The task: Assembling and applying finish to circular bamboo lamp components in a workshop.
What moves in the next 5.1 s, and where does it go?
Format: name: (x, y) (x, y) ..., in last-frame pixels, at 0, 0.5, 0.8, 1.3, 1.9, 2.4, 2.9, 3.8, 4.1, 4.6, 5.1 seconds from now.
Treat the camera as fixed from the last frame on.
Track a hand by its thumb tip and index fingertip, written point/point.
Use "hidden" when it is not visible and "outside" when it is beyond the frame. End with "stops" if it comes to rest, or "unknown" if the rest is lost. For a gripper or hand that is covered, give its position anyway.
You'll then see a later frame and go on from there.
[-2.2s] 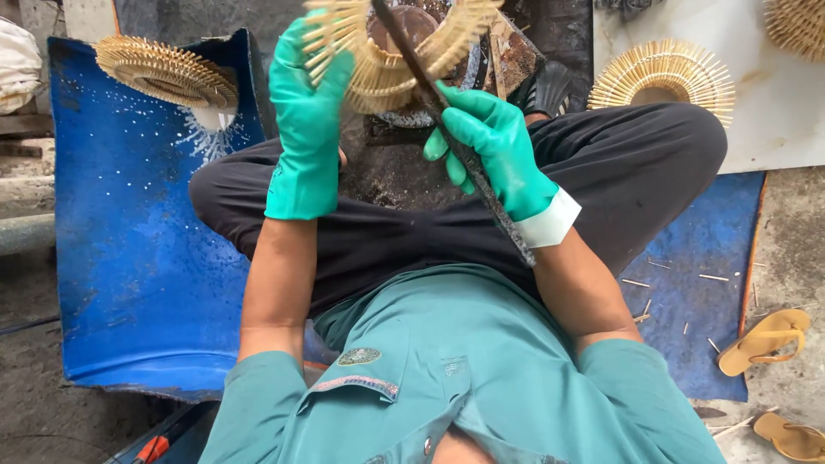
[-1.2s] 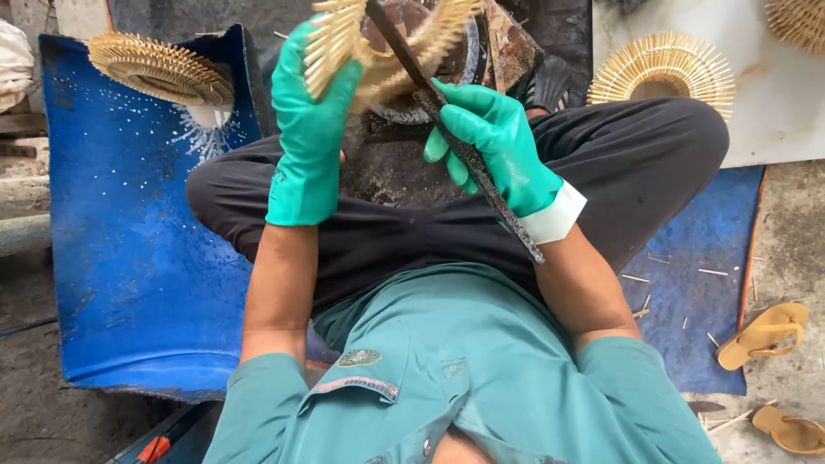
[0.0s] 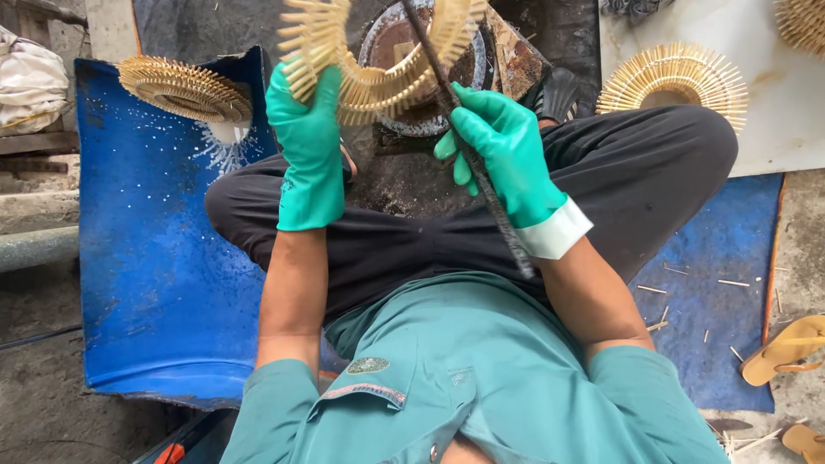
spoked bamboo ring: (384, 26) (403, 12) (422, 6) (411, 13) (401, 18) (406, 16) (407, 11) (412, 18) (399, 8) (402, 23) (391, 29)
long dark knife: (467, 139) (466, 148) (477, 147) (474, 152) (471, 150) (470, 164) (463, 150) (472, 147) (484, 187) (468, 156) (460, 156)
left hand: (336, 72)/(321, 55) (343, 69)/(328, 47) (359, 69)/(341, 45) (351, 67)/(338, 45) (342, 80)/(327, 60) (341, 74)/(325, 53) (356, 82)/(334, 51) (365, 84)/(338, 49) (341, 73)/(325, 51) (344, 77)/(329, 53) (332, 90)/(304, 69)
right hand: (457, 116)/(444, 94) (453, 134)/(435, 119) (466, 117)/(444, 102) (460, 135)/(445, 115) (460, 125)/(443, 108) (454, 135)/(438, 123) (452, 127)/(432, 111) (463, 120)/(443, 103) (462, 125)/(447, 109) (458, 133)/(442, 120) (451, 130)/(433, 117)

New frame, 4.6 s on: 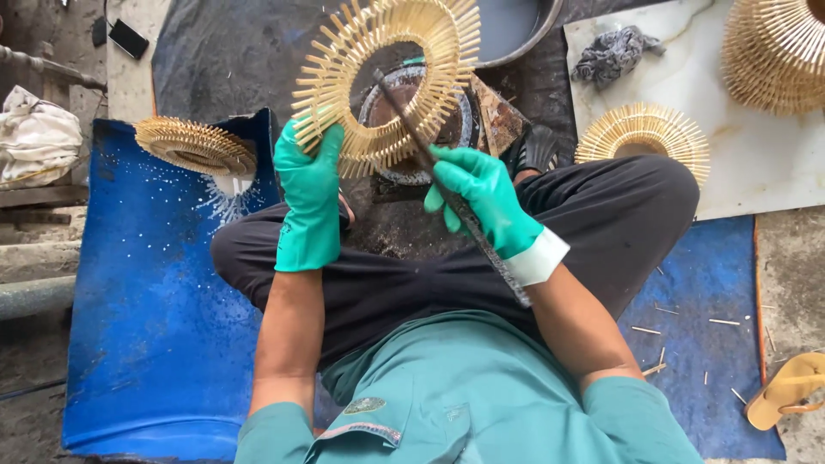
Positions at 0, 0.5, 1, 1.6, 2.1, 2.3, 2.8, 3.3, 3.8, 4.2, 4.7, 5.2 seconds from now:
spoked bamboo ring: (388, 82) (378, 88) (372, 94) (367, 90) (374, 96) (382, 94) (374, 94) (375, 95) (398, 140) (402, 158) (404, 170) (399, 166)
long dark knife: (451, 191) (444, 191) (437, 205) (441, 188) (444, 207) (443, 194) (456, 224) (456, 231) (522, 152) (490, 153) (479, 146) (477, 144)
round brown wooden disc with square block: (404, 116) (404, 116) (404, 116) (404, 116) (404, 116) (404, 116) (404, 116) (404, 116) (404, 116) (404, 116) (404, 116) (387, 152)
left hand: (338, 129)/(325, 109) (328, 140)/(303, 123) (322, 135)/(306, 118) (313, 139)/(295, 125) (323, 134)/(307, 121) (335, 139)/(313, 115) (328, 139)/(314, 127) (327, 143)/(312, 127) (363, 184)/(362, 168) (373, 207)/(350, 183) (367, 203)/(338, 186) (425, 194)/(398, 137)
right hand: (441, 171)/(426, 162) (435, 169)/(418, 159) (423, 179)/(408, 166) (429, 170)/(413, 156) (424, 186)/(409, 172) (431, 174)/(415, 161) (437, 169)/(422, 159) (432, 185)/(418, 170) (516, 115)/(498, 134) (461, 155)/(466, 148) (454, 160)/(459, 152) (451, 160)/(461, 152)

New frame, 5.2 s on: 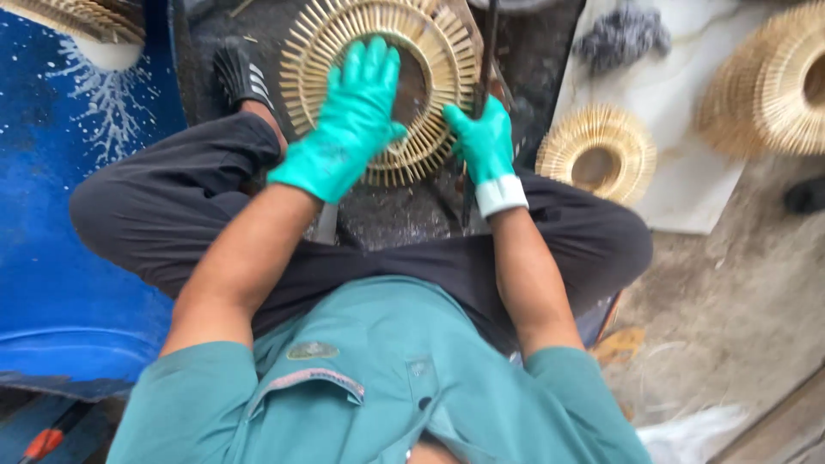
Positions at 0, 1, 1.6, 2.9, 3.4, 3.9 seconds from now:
spoked bamboo ring: (382, 88) (383, 71) (380, 74) (391, 65) (395, 74) (401, 69)
long dark knife: (482, 97) (485, 184) (476, 197) (484, 184) (479, 195) (495, 188)
round brown wooden disc with square block: (391, 85) (398, 61) (394, 66) (401, 60) (403, 67) (409, 64)
left hand: (402, 133)/(391, 47) (410, 100)/(389, 30) (397, 107)/(398, 36) (403, 102)/(406, 31) (410, 107)/(406, 38) (421, 102)/(400, 32)
right hand: (447, 106)/(459, 98) (488, 162)/(484, 148) (482, 170)/(476, 155) (492, 164)/(486, 152) (487, 166)/(482, 156) (505, 162)/(502, 148)

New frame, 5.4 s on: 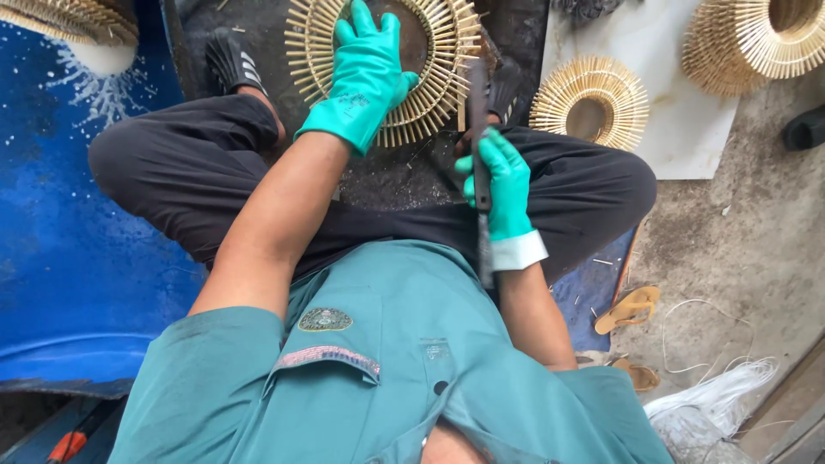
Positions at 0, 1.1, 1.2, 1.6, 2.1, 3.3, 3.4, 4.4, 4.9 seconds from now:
spoked bamboo ring: (383, 49) (384, 56) (383, 55) (382, 59) (384, 60) (388, 72) (392, 69) (386, 44) (388, 54)
long dark knife: (481, 174) (479, 167) (481, 162) (459, 161) (510, 144) hidden hidden hidden hidden
round brown wooden disc with square block: (385, 43) (384, 52) (383, 52) (384, 53) (384, 57) (379, 66) (384, 63) (373, 23) (370, 34)
left hand: (411, 77)/(383, 9) (373, 93)/(400, 41) (379, 91)/(390, 33) (389, 100)/(371, 23) (343, 54)/(331, 18) (366, 64)/(341, 16) (364, 63)/(341, 25) (346, 42)/(328, 9) (352, 69)/(334, 51)
right hand: (482, 141)/(478, 130) (484, 134)/(482, 120) (486, 134)/(484, 120) (459, 131)/(454, 119) (510, 105)/(510, 84) (379, 9)/(383, 16) unknown

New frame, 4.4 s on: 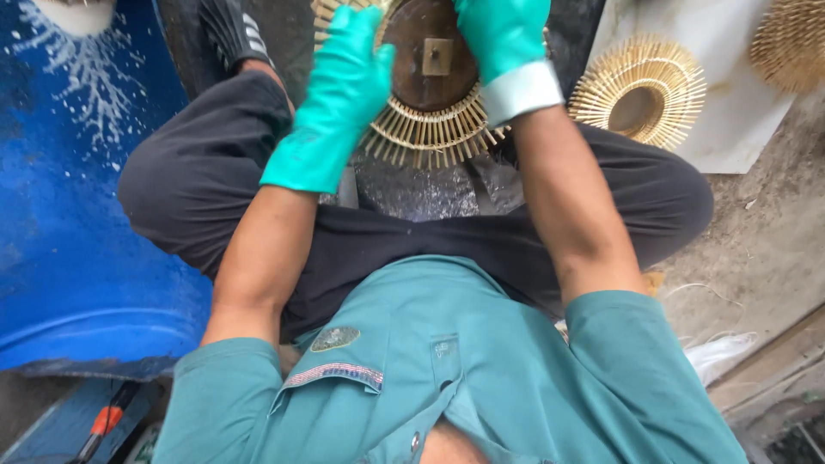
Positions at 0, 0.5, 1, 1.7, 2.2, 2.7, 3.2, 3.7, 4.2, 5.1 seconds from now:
spoked bamboo ring: (432, 59) (432, 70) (431, 73) (421, 78) (420, 73) (397, 13) outside (424, 50) (413, 53) (398, 32)
round brown wooden disc with square block: (434, 57) (431, 70) (431, 74) (413, 96) (412, 95) (347, 140) (347, 140) (347, 140) (347, 140) (381, 67)
left hand: (387, 52)/(372, 15) (391, 82)/(372, 61) (345, 44)/(337, 32) (381, 44)/(367, 35) (376, 66)/(381, 17) (400, 118)/(417, 83) outside (344, 38)/(343, 18) (354, 33)/outside (416, 68)/(421, 2)

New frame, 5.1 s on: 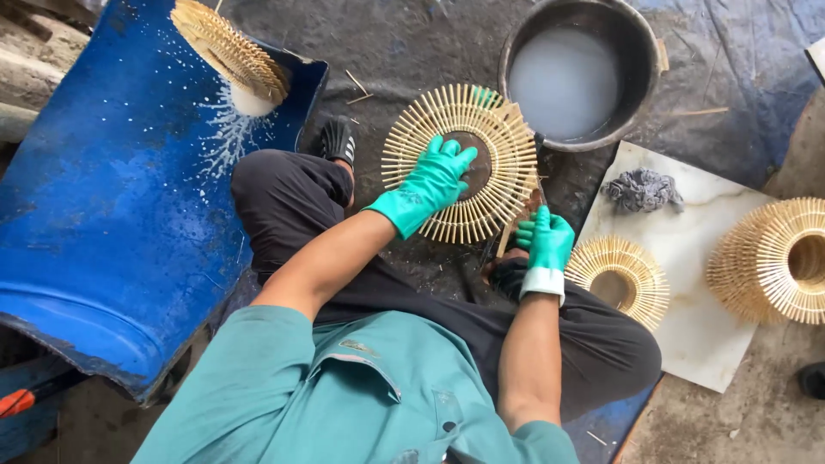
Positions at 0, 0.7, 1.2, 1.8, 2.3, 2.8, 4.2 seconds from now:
spoked bamboo ring: (460, 164) (483, 158) (478, 172) (475, 162) stops
long dark knife: hidden hidden hidden hidden hidden (536, 188) (555, 215)
round brown wooden disc with square block: (460, 164) (475, 164) (487, 176) (476, 161) stops
short flat bamboo stick: (505, 235) (505, 235) (505, 235) (505, 235) (542, 186) (544, 186) (495, 174)
left hand: (462, 191)/(478, 154) (468, 160)/(475, 142) (376, 98)/(429, 119) (430, 141)/(411, 116) (469, 184)/(466, 128) (461, 188)/(472, 142) (486, 162)/(485, 147)
right hand: (546, 205)/(535, 215) (552, 191)/(538, 193) (568, 194)/(555, 187) (576, 198)/(577, 195) (520, 212)/(555, 194) (517, 217)/(547, 201) (521, 213)/(516, 205)

